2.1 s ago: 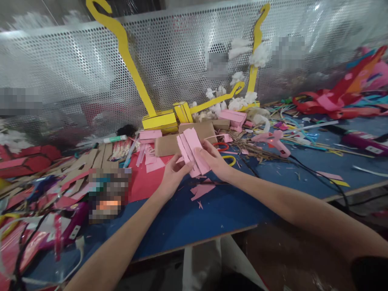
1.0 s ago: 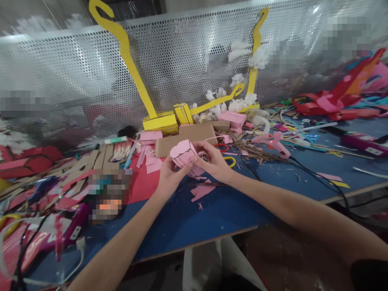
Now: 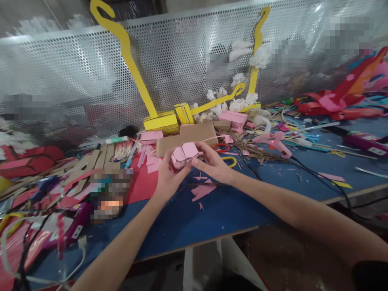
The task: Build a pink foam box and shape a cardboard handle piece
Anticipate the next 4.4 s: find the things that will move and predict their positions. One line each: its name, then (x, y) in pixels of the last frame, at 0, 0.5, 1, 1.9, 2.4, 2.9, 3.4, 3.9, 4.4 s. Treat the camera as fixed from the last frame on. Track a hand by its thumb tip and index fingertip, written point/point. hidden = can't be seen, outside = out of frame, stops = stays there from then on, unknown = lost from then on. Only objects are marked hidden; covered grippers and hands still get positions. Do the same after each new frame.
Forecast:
pink foam box: (185, 156) (187, 159) (188, 160) (190, 162) stops

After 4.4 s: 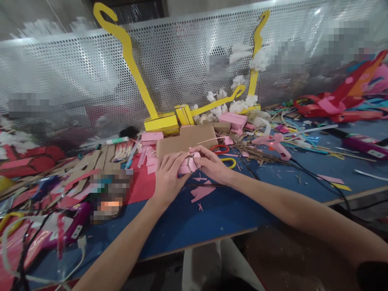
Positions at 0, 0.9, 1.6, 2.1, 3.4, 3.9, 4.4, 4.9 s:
right hand: (194, 160)/(191, 154) (194, 164)/(189, 151) (194, 165)/(189, 150) (194, 167)/(188, 150) (194, 170)/(188, 150) (195, 168)/(189, 150) (197, 173)/(189, 151) (197, 173)/(188, 151)

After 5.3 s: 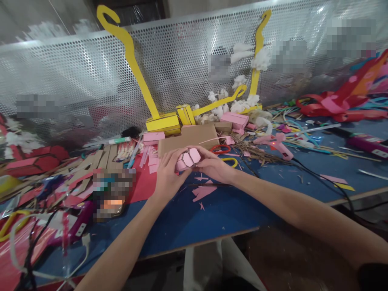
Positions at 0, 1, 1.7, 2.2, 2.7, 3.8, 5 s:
pink foam box: (188, 159) (180, 163) (179, 168) (179, 169) (179, 168) (172, 164) (173, 164)
left hand: (189, 165)/(187, 151) (187, 158)/(179, 148) (175, 151)/(175, 150) (173, 149)/(177, 152) (170, 149)/(177, 150) (166, 148)/(165, 149) (170, 148)/(169, 148)
right hand: (198, 166)/(190, 149) (201, 148)/(204, 165) (193, 160)/(197, 164) (194, 159)/(198, 165) (192, 169)/(196, 170) (187, 178)/(186, 180) (187, 179)/(184, 179)

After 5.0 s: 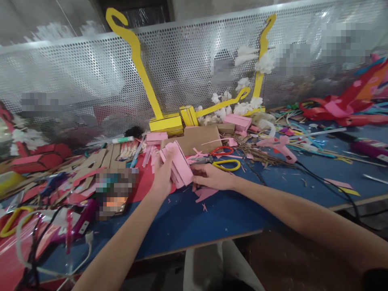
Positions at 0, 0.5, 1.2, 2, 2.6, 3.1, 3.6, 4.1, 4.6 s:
pink foam box: (177, 164) (177, 165) (176, 164) (175, 165) (179, 166) (181, 168) (182, 169) stops
left hand: (174, 149)/(173, 149) (176, 149)/(174, 149) (171, 147)/(172, 148) (167, 147)/(175, 151) (171, 147)/(181, 152) (176, 149)/(185, 154) stops
right hand: (191, 180)/(187, 179) (194, 180)/(184, 175) (194, 180)/(183, 176) (190, 174)/(180, 170) (193, 166)/(193, 170) (196, 163)/(197, 168) (204, 148)/(216, 161) (213, 143)/(225, 155) (211, 144)/(222, 156)

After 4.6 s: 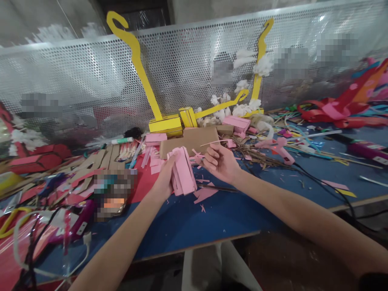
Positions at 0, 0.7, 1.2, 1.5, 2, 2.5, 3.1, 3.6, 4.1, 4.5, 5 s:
left hand: (179, 152)/(184, 153) (180, 152)/(185, 154) (180, 153)/(186, 154) (180, 153)/(186, 155) (184, 155)/(185, 154) stops
right hand: (210, 145)/(220, 157) (197, 164)/(200, 152) (197, 164)/(200, 154) (197, 164)/(200, 154) (197, 162)/(200, 154) (197, 163)/(201, 154) (198, 159)/(202, 156) stops

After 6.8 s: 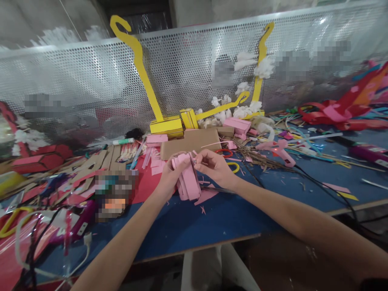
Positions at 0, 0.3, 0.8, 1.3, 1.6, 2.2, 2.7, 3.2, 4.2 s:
pink foam box: (187, 176) (187, 176) (187, 176) (187, 176) (188, 176) (189, 177) (190, 174) (161, 160) (149, 149)
left hand: (188, 160)/(185, 154) (188, 160)/(185, 154) (188, 160)/(185, 154) (189, 160)/(185, 154) (190, 161)/(186, 153) (193, 164)/(189, 154) (195, 168)/(191, 154) (161, 153)/(159, 153) (156, 158)/(143, 142)
right hand: (196, 167)/(199, 164) (196, 167)/(199, 165) (196, 168)/(199, 165) (196, 167)/(203, 165) (195, 169)/(198, 166) (197, 163)/(201, 162) (202, 155)/(209, 158) (210, 148)/(217, 154) (208, 152)/(203, 155)

